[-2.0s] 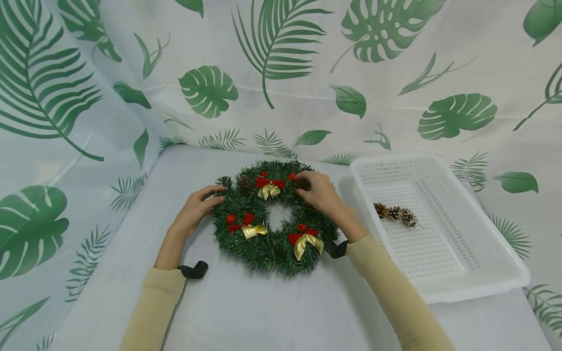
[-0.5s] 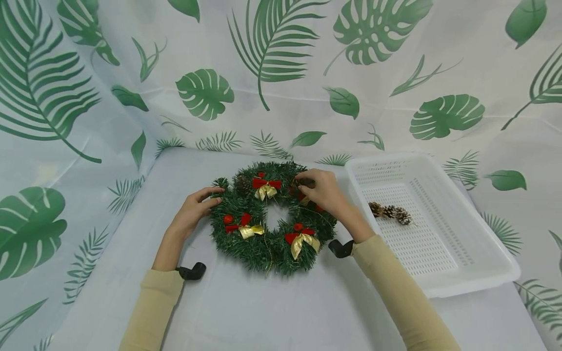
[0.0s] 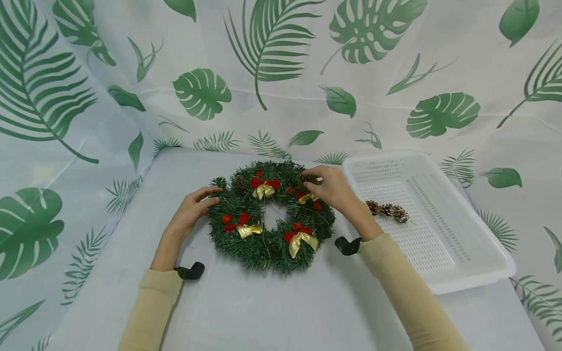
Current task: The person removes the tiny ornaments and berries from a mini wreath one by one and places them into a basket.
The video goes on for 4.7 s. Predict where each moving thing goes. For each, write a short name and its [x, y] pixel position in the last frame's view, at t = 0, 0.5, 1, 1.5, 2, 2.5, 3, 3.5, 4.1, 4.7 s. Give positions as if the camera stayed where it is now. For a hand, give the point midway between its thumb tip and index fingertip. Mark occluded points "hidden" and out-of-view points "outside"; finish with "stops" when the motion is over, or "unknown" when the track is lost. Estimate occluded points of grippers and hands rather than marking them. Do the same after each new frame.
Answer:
small brown pine cone: [310, 178] [314, 177] [323, 177] [337, 175] [355, 175] [371, 181] [380, 193] [383, 208] [381, 215] [378, 215]
right hand: [312, 180] [321, 177] [332, 174] [348, 173] [365, 173] [381, 179] [390, 190] [391, 204] [388, 213] [387, 212]

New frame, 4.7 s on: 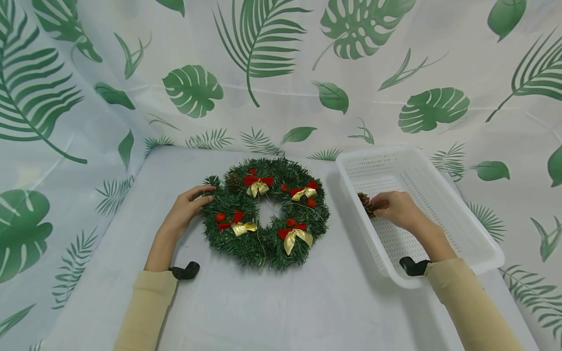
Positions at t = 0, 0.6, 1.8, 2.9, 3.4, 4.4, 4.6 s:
right hand: [380, 207] [380, 199] [367, 189] [342, 193] [332, 195] [308, 189] [302, 188]

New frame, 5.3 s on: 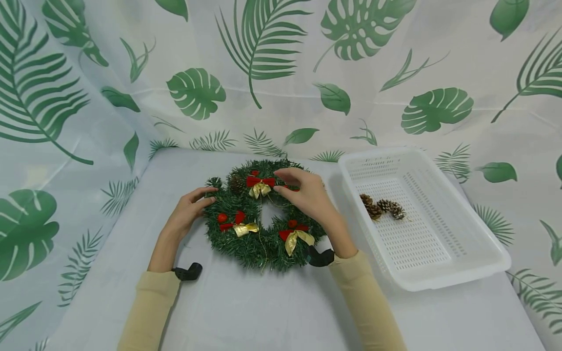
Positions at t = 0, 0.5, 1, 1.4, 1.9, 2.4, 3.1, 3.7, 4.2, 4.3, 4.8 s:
small brown pine cone: [235, 182] [235, 182] [235, 182] [235, 182] [235, 182] [238, 178] [239, 177] [237, 179] [240, 176] [242, 175] [249, 173]
right hand: [284, 181] [275, 179] [264, 179] [256, 181] [247, 178] [243, 175] [242, 180] [242, 180] [244, 176] [245, 176] [252, 174]

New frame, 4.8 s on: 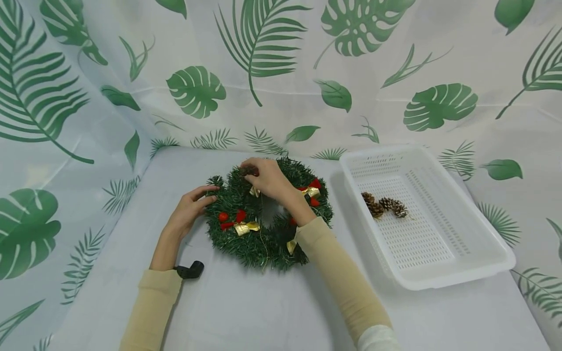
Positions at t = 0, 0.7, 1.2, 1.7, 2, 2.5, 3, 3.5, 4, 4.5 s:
small brown pine cone: [249, 172] [266, 169] [280, 166] [292, 165] [298, 165] [311, 165] [324, 167] [342, 167] [356, 171] [362, 174]
right hand: [253, 172] [270, 169] [282, 166] [293, 163] [302, 162] [316, 162] [335, 160] [354, 160] [369, 162] [375, 167]

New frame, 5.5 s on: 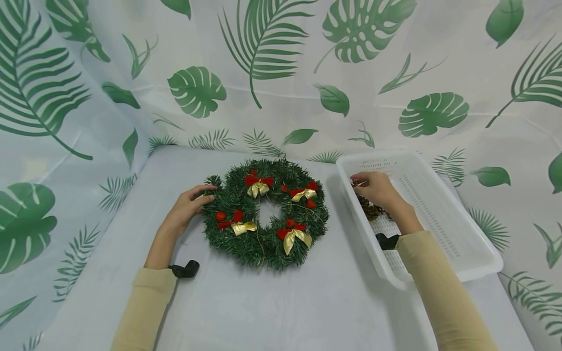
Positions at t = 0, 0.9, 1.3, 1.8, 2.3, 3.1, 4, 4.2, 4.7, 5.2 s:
right hand: [361, 183] [366, 182] [370, 180] [370, 174] [363, 175] [353, 184] [337, 196] [333, 199] [321, 206] [313, 209]

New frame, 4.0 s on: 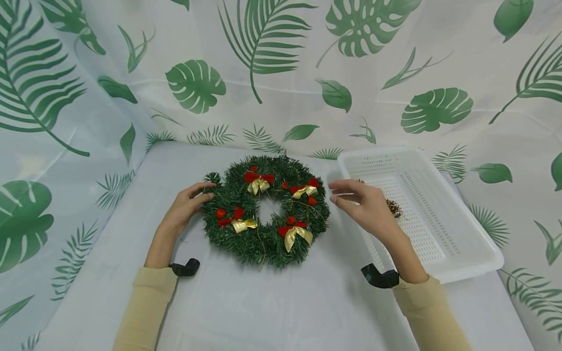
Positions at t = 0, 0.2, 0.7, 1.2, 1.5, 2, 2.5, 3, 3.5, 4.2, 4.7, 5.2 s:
small red berry: [291, 220] [291, 220] [291, 220] [291, 220] [291, 220] [291, 220] [291, 220] [291, 220] [292, 218] [298, 212] [305, 209] [316, 213]
right hand: [339, 194] [335, 197] [323, 203] [314, 207] [309, 210] [301, 214] [298, 217] [297, 219] [297, 219] [303, 214] [310, 212] [321, 215]

